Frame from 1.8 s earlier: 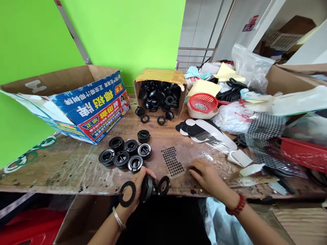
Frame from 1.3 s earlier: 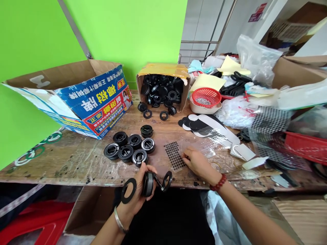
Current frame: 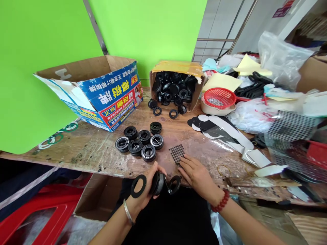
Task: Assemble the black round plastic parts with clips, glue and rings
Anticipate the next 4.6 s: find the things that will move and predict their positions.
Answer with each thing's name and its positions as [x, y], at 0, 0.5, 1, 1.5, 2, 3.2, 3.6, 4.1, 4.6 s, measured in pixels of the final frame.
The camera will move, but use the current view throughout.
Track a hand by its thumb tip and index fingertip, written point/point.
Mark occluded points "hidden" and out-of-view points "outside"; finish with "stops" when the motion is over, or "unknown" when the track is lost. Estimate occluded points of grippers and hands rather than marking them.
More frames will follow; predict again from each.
clear sheet of black adhesive dots: [178, 154] [223, 126] [227, 116] [220, 136] [191, 154] [185, 155] stops
black round folding holder: [162, 184] [162, 184] [161, 185] [162, 188] [162, 185] [167, 172] [169, 173] [168, 173] [167, 170]
flat black ring: [138, 186] [139, 186] [136, 188] [137, 190] [139, 186] [147, 183] [150, 187] [149, 185] [147, 180]
left hand: [159, 161]/[166, 174] [160, 161]/[166, 175] [159, 163]/[166, 177] [161, 164]/[165, 179] [161, 162]/[167, 176] [160, 153]/[167, 163] [162, 154]/[169, 164] [160, 153]/[169, 165] [160, 152]/[167, 162]
right hand: [180, 168]/[177, 164] [237, 126]/[237, 128] [236, 113]/[229, 108] [188, 132]/[181, 132] [191, 145]/[188, 147] [194, 165]/[194, 168] [184, 173]/[181, 177] [182, 174]/[177, 176] [185, 186]/[173, 176]

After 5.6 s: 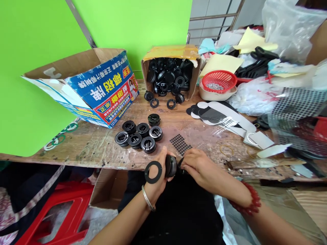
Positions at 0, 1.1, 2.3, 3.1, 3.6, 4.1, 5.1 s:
black round folding holder: [173, 165] [175, 186] [169, 164] [168, 165] [168, 164] [171, 167] [173, 169]
flat black ring: [153, 172] [147, 191] [152, 175] [149, 171] [151, 171] [154, 176] [155, 175]
left hand: [168, 145]/[174, 160] [167, 169]/[177, 186] [157, 144]/[167, 158] [160, 144]/[166, 160] [159, 142]/[167, 159] [165, 145]/[170, 163] [166, 145]/[172, 161]
right hand: [183, 166]/[184, 175] [187, 174]/[182, 178] [182, 166]/[181, 171] [199, 148]/[197, 151] [197, 147]/[195, 150] [185, 158]/[184, 163] [188, 172]/[178, 167]

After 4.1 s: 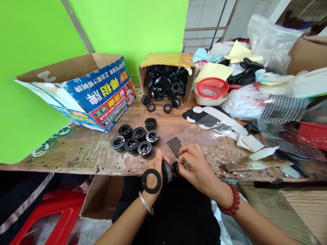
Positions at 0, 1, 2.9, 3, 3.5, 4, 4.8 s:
black round folding holder: [169, 171] [170, 174] [175, 183] [173, 180] [175, 156] [165, 139] [163, 130]
flat black ring: [152, 181] [152, 180] hidden [153, 198] [155, 192] [148, 180] [151, 145]
right hand: [182, 162]/[181, 167] [185, 176]/[175, 172] [175, 160]/[165, 156] [174, 159]/[163, 157] [166, 151]/[170, 149] [158, 122]/[164, 133] [168, 108]/[170, 108]

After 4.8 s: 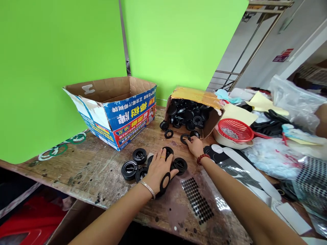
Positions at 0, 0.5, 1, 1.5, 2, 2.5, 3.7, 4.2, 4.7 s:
clear sheet of black adhesive dots: [200, 199] [200, 199] [200, 199] [200, 198] [209, 206] [209, 206] [202, 199] [214, 217] [214, 217]
black round folding holder: [190, 137] [206, 159] [197, 225] [184, 229] [187, 223] [194, 243] outside outside outside
flat black ring: [165, 182] [164, 182] [155, 240] [154, 240] [160, 236] outside outside outside outside
left hand: [177, 170]/[172, 154] [179, 171]/[175, 156] [188, 203]/[187, 209] [172, 194]/[175, 212] [174, 192]/[177, 209] [190, 203]/[188, 225] [175, 204]/[176, 226] [197, 239]/outside [181, 232]/outside
right hand: [187, 139]/[189, 140] [213, 162]/[215, 162] [222, 207]/[214, 197] [216, 213]/[214, 219] [222, 228]/[221, 236] [201, 244]/outside [214, 210]/[212, 213] outside outside

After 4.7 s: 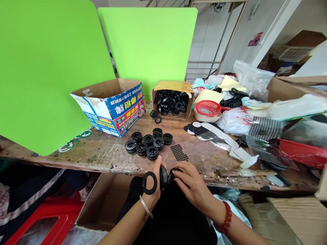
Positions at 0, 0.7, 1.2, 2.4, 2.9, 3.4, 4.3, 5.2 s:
clear sheet of black adhesive dots: [182, 152] [182, 152] [183, 151] [181, 149] [177, 141] [177, 141] [179, 148] [172, 130]
black round folding holder: [166, 177] [177, 175] [174, 164] [167, 155] [170, 157] [170, 157] [165, 148] [167, 149]
flat black ring: [150, 182] [154, 188] [153, 167] [150, 160] [154, 162] [155, 161] [151, 155] [154, 157]
left hand: [161, 155]/[164, 170] [181, 181]/[181, 172] [171, 154]/[170, 161] [163, 147]/[165, 150] [167, 148]/[170, 151] [168, 150]/[172, 153] [156, 135]/[164, 144] [161, 137]/[166, 145]
right hand: [178, 177]/[171, 174] [186, 173]/[183, 177] [184, 144]/[184, 147] [182, 141]/[182, 143] [175, 149]/[175, 151] [178, 154]/[172, 152] [183, 143]/[181, 144] [176, 157]/[169, 151]

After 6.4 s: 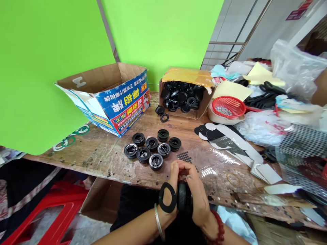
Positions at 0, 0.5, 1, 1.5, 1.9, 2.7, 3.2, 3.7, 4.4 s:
clear sheet of black adhesive dots: [188, 159] [188, 159] [196, 164] [204, 163] [204, 163] [204, 163] [205, 164] [211, 163] [211, 163]
black round folding holder: [184, 197] [164, 167] [174, 163] [171, 162] [171, 162] hidden hidden hidden hidden
black round folding holder: [161, 113] [161, 113] [161, 113] [161, 113] [161, 112] [185, 164] [183, 165] [185, 167] [184, 172]
flat black ring: [160, 195] [150, 191] [162, 189] hidden hidden [162, 168] [164, 173] [167, 174] [168, 178]
right hand: [190, 175]/[178, 169] [172, 154]/[172, 162] [201, 153]/[202, 145] [197, 137]/[195, 137] [165, 121]/[161, 115] [208, 154]/[204, 156] [210, 171]/[208, 173] [211, 171]/[209, 174] [194, 190]/[185, 181]

